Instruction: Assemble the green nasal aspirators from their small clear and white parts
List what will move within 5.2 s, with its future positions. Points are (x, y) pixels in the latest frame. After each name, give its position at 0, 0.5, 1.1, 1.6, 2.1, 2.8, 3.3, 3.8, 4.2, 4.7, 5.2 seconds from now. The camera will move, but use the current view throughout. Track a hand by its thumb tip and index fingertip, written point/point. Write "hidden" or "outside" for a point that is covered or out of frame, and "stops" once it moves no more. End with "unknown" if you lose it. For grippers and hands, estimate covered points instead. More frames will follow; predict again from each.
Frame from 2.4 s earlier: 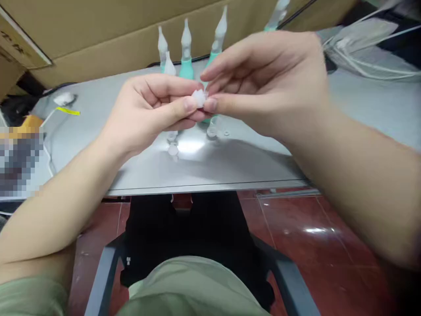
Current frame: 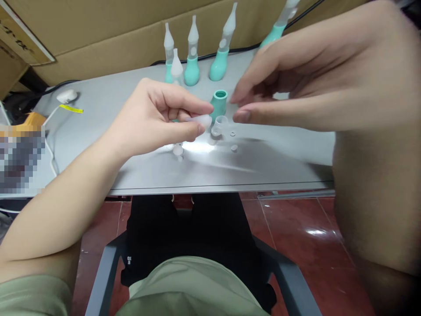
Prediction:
white silicone nozzle tip: (201, 121) (221, 121) (226, 145) (238, 160) stops
green aspirator bulb: hidden hidden hidden (177, 99) (189, 84) (212, 56) (231, 58) (232, 60) (232, 61) (237, 73) (245, 80)
clear plastic connector chamber: hidden hidden hidden (179, 85) (170, 85) (183, 34) (190, 51) (187, 61) (186, 64) (190, 79) (195, 89)
white silicone nozzle tip: (176, 66) (176, 66) (176, 66) (176, 66) (166, 64) (158, 16) (160, 44) (153, 55) (150, 58) (152, 72) (158, 80)
left hand: (211, 135)/(209, 113) (212, 144)/(222, 84) (203, 107)/(195, 81) (202, 90)/(172, 57) (172, 94)/(175, 56) (206, 50)/(177, 5) (241, 36)/(195, 21) (205, 55)/(203, 32) (192, 63)/(197, 49) (197, 74)/(198, 63) (205, 86)/(199, 75)
right hand: (221, 111)/(233, 106) (216, 133)/(222, 123) (227, 144)/(222, 145) (228, 99)/(264, 114) (208, 69)/(226, 86) (207, 80)/(195, 37) (211, 85)/(208, 63) (208, 84)/(198, 69) (202, 88)/(195, 74) (215, 105)/(198, 75) (228, 118)/(196, 78)

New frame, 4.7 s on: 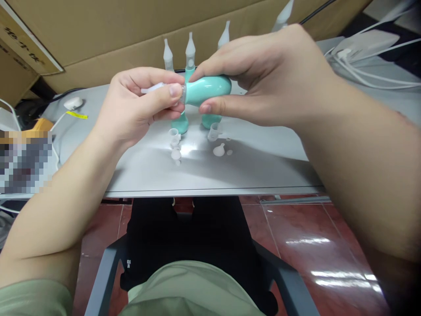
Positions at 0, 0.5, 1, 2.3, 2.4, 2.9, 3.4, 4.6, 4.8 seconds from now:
green aspirator bulb: (207, 90) (210, 95) (223, 90) (245, 119) stops
clear plastic connector chamber: (178, 93) (181, 99) (183, 101) (173, 113) (173, 115) (180, 105) (181, 105) (180, 114) (181, 117)
white silicone nozzle tip: (154, 90) (157, 95) hidden (166, 93) (171, 95) (199, 100) (199, 103) (245, 151) (250, 156)
small clear ring cap: hidden hidden hidden hidden hidden (181, 102) (184, 103) (181, 113) (183, 116)
left hand: (183, 90)/(182, 84) (188, 98)/(182, 91) (185, 86)/(179, 87) (179, 105)/(173, 80) (184, 109)/(181, 81) (191, 110)/(186, 92) (192, 112)/(186, 102) (190, 121)/(180, 111) (188, 131)/(187, 113)
right hand: (195, 109)/(184, 91) (199, 117)/(181, 93) (202, 109)/(194, 91) (241, 109)/(228, 89) (220, 83)/(216, 63) (185, 111)/(186, 99) (187, 117)/(190, 103) unknown

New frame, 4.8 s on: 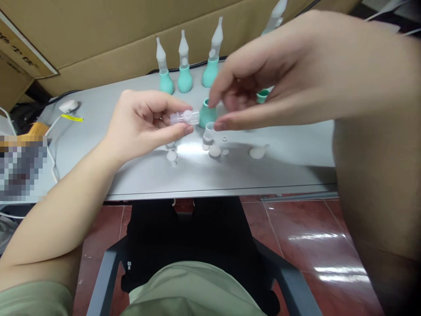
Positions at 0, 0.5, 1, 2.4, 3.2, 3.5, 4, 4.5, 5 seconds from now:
clear plastic connector chamber: (185, 118) (179, 105) (185, 97) (192, 91) stops
small clear ring cap: (187, 116) (189, 103) (196, 96) (203, 92) stops
left hand: (193, 132)/(191, 113) (195, 128)/(193, 107) (207, 113)/(207, 97) (207, 105)/(219, 90) (218, 106)/(214, 90) (214, 110)/(211, 91) (266, 95)/(259, 22) (197, 123)/(212, 81) (201, 120)/(196, 85)
right hand: (210, 124)/(215, 113) (184, 105)/(191, 105) (183, 106)/(199, 103) (200, 99)/(212, 98) (197, 106)/(213, 99) (198, 106)/(213, 99) (198, 101)/(213, 104) (198, 87)/(212, 99) (199, 86)/(207, 96)

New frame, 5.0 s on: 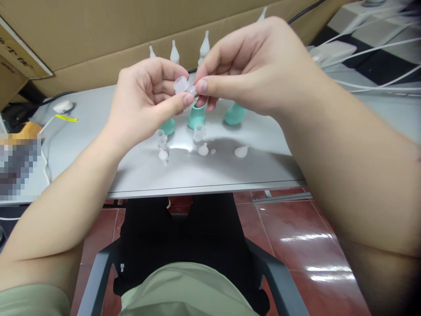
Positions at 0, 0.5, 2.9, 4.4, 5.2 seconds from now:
clear plastic connector chamber: (185, 88) (185, 87) (196, 98) (236, 129) (236, 129)
white silicone nozzle tip: (241, 152) (241, 152) (241, 152) (240, 150) (206, 118)
small clear ring cap: (193, 90) (195, 89) (248, 135) stops
left hand: (191, 113)/(187, 85) (184, 118)/(186, 83) (200, 109)/(203, 55) (209, 101)/(194, 100) (225, 118)/(212, 109)
right hand: (189, 85)/(195, 91) (198, 81)/(199, 93) (196, 112)/(189, 94) (239, 147)/(246, 132) (197, 110)/(199, 118)

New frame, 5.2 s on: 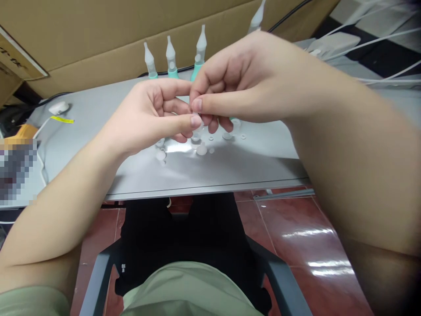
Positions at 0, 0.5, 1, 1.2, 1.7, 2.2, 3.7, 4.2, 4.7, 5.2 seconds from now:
white silicone nozzle tip: (198, 120) (185, 77) (186, 81) (188, 83) (187, 79) (185, 74) (185, 78) (175, 77) (179, 86) (192, 102)
small clear valve disc: hidden (192, 76) hidden hidden hidden (192, 74) (203, 72) (229, 119) (244, 144) (241, 142)
left hand: (221, 119)/(207, 108) (207, 59)/(186, 67) (200, 66)/(188, 64) (207, 62)/(192, 69) (200, 65)/(189, 65) (186, 59)/(181, 62) (191, 63)/(182, 67) (183, 62)/(169, 61) (209, 77)/(188, 72) (213, 105)/(198, 85)
right hand: (192, 109)/(194, 119) (184, 76)/(193, 82) (182, 80)/(194, 86) (178, 81)/(199, 84) (176, 78)/(195, 74) (165, 60)/(191, 76) (204, 68)/(201, 57) unknown

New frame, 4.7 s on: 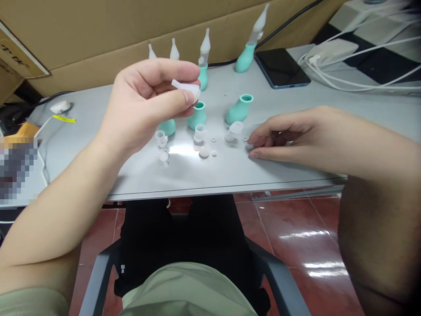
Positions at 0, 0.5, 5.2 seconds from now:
white silicone nozzle tip: (188, 90) (200, 105) (243, 153)
left hand: (219, 81)/(198, 75) (222, 109)/(207, 88) outside

